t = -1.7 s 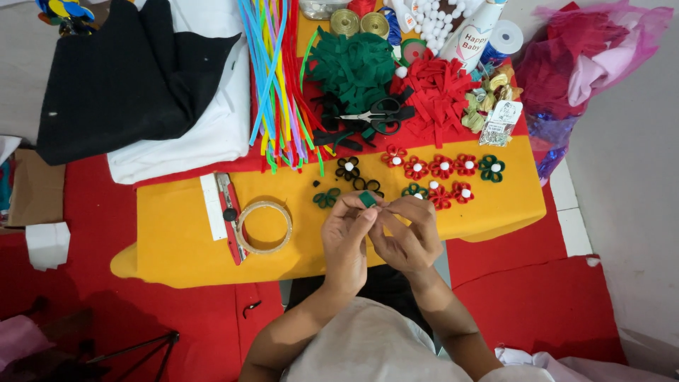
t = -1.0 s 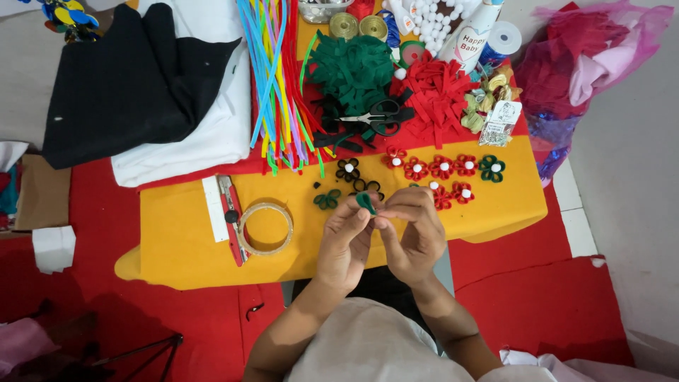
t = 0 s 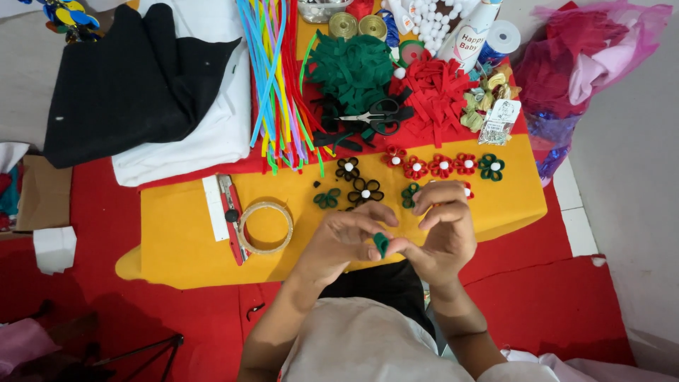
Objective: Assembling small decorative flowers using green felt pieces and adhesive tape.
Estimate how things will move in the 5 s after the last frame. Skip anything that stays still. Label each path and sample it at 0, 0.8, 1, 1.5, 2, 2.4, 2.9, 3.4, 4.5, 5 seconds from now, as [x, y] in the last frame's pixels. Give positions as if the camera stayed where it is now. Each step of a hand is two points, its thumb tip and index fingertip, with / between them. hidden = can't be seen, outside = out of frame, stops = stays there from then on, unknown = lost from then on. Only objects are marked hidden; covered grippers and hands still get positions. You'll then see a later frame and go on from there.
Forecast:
green felt petal loop: [381, 244] [380, 221] [382, 221] [379, 221] [316, 185] [329, 189] [331, 187] [328, 186] [328, 189] [330, 192]
left hand: [382, 255]/[384, 238] [383, 234]/[368, 214] [371, 224]/[367, 222] [358, 222]/[370, 222] [302, 192]/[310, 192] [320, 195]/[324, 193] [324, 190]/[328, 191] [324, 193]/[324, 189] [327, 218]/[324, 194] [329, 215]/[328, 196]
right hand: [384, 245]/[419, 226] [386, 220]/[385, 210] [391, 220]/[392, 213] [385, 222]/[384, 215] [395, 192]/[389, 182] [352, 197]/[345, 186] [339, 184]/[338, 180] [333, 182]/[333, 178] [334, 183]/[338, 179] [344, 199]/[340, 185]

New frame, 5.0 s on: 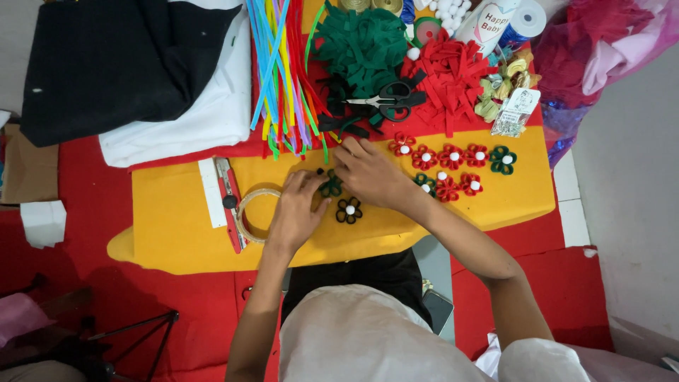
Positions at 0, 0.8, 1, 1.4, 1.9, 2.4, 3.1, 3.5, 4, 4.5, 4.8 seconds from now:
green felt strip: hidden hidden hidden hidden hidden [381, 67] [373, 166] [372, 179] [377, 180] [386, 223] [382, 224]
roll of yellowish tape: [262, 215] [262, 215] [262, 215] [280, 209] [272, 208] [263, 216] stops
left hand: [328, 199]/[328, 179] [316, 198]/[323, 181] [307, 204]/[301, 175] [303, 231]/[282, 180] [299, 221]/[264, 181] [309, 211]/[282, 181] [367, 180]/[366, 169] [366, 194]/[363, 187] [371, 197]/[367, 189] [371, 209]/[376, 212] [376, 213]/[377, 205]
right hand: [345, 182]/[341, 168] [366, 161]/[368, 153] [391, 150]/[396, 141] [410, 127]/[412, 113] [384, 74]/[388, 59] [369, 70]/[371, 69] [375, 164]/[381, 157] [380, 165]/[383, 164] [385, 164]/[388, 164] [388, 203]/[387, 201] [379, 208]/[380, 206]

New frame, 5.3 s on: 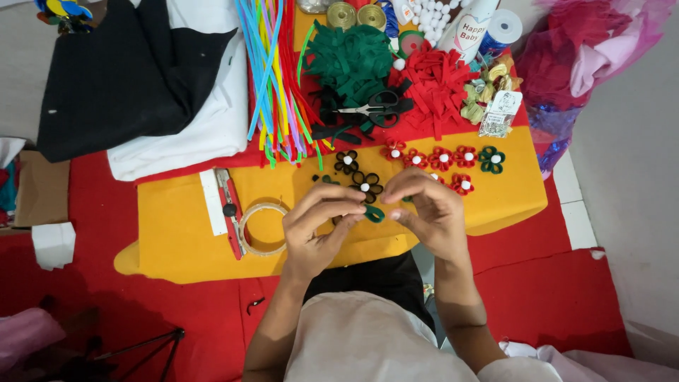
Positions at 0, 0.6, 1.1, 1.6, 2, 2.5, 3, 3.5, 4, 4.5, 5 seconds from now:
green felt strip: [373, 213] [378, 205] [371, 195] [365, 108] hidden hidden hidden hidden hidden hidden hidden
green felt strip: hidden hidden hidden hidden [386, 76] [391, 93] [398, 111] [382, 148] [388, 189] [389, 232] [388, 221]
left hand: [362, 206]/[368, 209] [367, 203]/[366, 199] [363, 196]/[364, 193] [359, 112]/[359, 102] [361, 117]/[346, 98] [354, 111]/[355, 106] [380, 120]/[375, 111] [366, 153]/[365, 151] [363, 190]/[361, 186] [385, 223]/[383, 205] [380, 214]/[380, 210]
right hand: [383, 210]/[386, 198] [383, 202]/[384, 196] [375, 203]/[375, 181] [393, 79]/[393, 68] [385, 66]/[384, 64] [418, 94]/[418, 97] [424, 111]/[422, 111] [406, 147]/[406, 150] [416, 187]/[416, 187] [388, 216]/[389, 214] [400, 203]/[399, 198]

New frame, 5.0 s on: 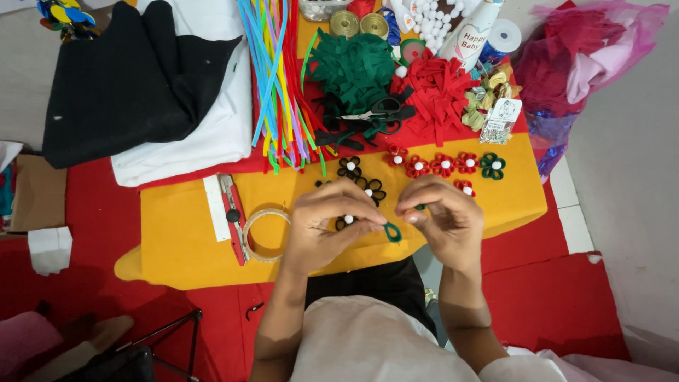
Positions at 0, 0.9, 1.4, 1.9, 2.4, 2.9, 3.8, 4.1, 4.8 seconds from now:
green felt strip: [392, 231] [388, 203] [388, 209] [375, 213] stops
roll of yellowish tape: [268, 235] [268, 235] [268, 235] [268, 235] [299, 220] [345, 222] [353, 230] [352, 230] [272, 220]
black-handled scissors: [372, 115] [372, 115] [372, 115] [371, 109] [405, 108] [407, 205] [402, 206] [401, 206] [391, 192]
left hand: [382, 222]/[382, 218] [374, 199]/[378, 197] [382, 206]/[382, 211] [327, 240]/[294, 194] [324, 245]/[292, 189] [365, 261]/[337, 185] [372, 271]/[350, 192] [371, 273]/[351, 193] [303, 222]/[281, 194]
right hand: [401, 210]/[400, 205] [394, 214]/[396, 192] [406, 150]/[409, 141] [388, 123]/[385, 104] [423, 122]/[420, 99] [420, 249]/[407, 195] [411, 243]/[410, 196] [411, 228]/[406, 196] [404, 206]/[407, 185]

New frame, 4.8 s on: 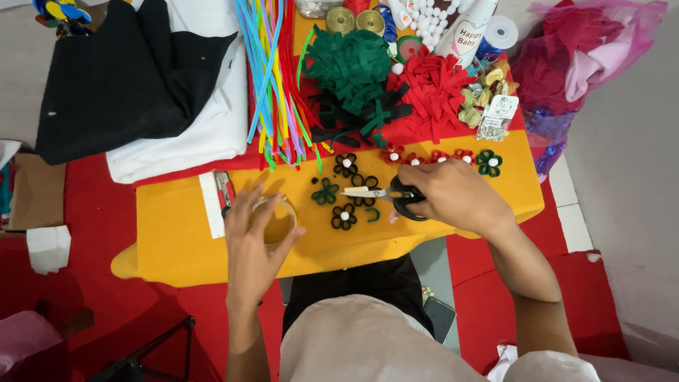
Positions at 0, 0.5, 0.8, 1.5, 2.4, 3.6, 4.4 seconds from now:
black-handled scissors: [390, 194] [388, 215] [383, 222] [398, 137] [376, 97] stops
small piece of tape: [356, 191] [350, 216] [345, 227] [330, 209] [358, 220] [427, 186] [397, 203]
left hand: [303, 224]/[280, 196] [339, 221]/[339, 218] [337, 228]/[339, 226] [320, 209]/[324, 211] [349, 215]/[354, 216] [380, 213]/[377, 212] [380, 211]/[374, 213]
right hand: [404, 208]/[406, 187] [407, 227]/[399, 199] [402, 232]/[393, 207] [420, 149]/[422, 114] [363, 217]/[363, 223] [431, 191]/[431, 195] [378, 210]/[395, 210]

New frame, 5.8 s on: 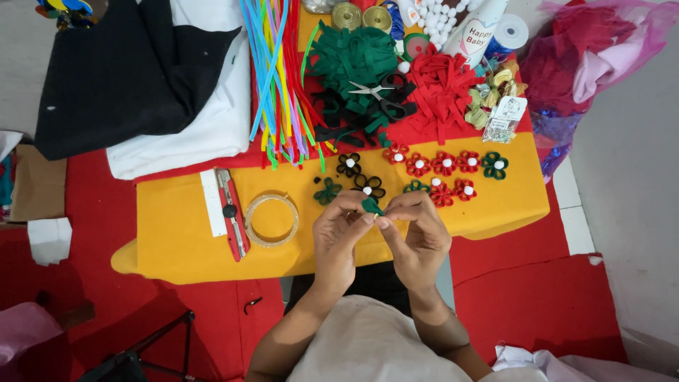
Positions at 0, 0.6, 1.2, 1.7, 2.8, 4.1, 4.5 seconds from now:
green felt strip: [371, 207] [374, 208] [382, 218] [387, 222] [374, 217] [317, 185] [321, 189]
small piece of tape: [378, 215] [382, 216] [389, 229] [393, 235] hidden hidden hidden
left hand: [377, 212]/[372, 212] [381, 214]/[378, 215] [385, 227]/[390, 228] [392, 230]/[390, 232] [367, 225]/[369, 195] [309, 184]/[313, 181] [321, 187]/[323, 185]
right hand: [377, 215]/[382, 220] [383, 213]/[387, 216] [388, 221]/[395, 217] [391, 231]/[394, 226] [382, 215]/[383, 221] [363, 196]/[360, 190] [364, 199]/[361, 193]

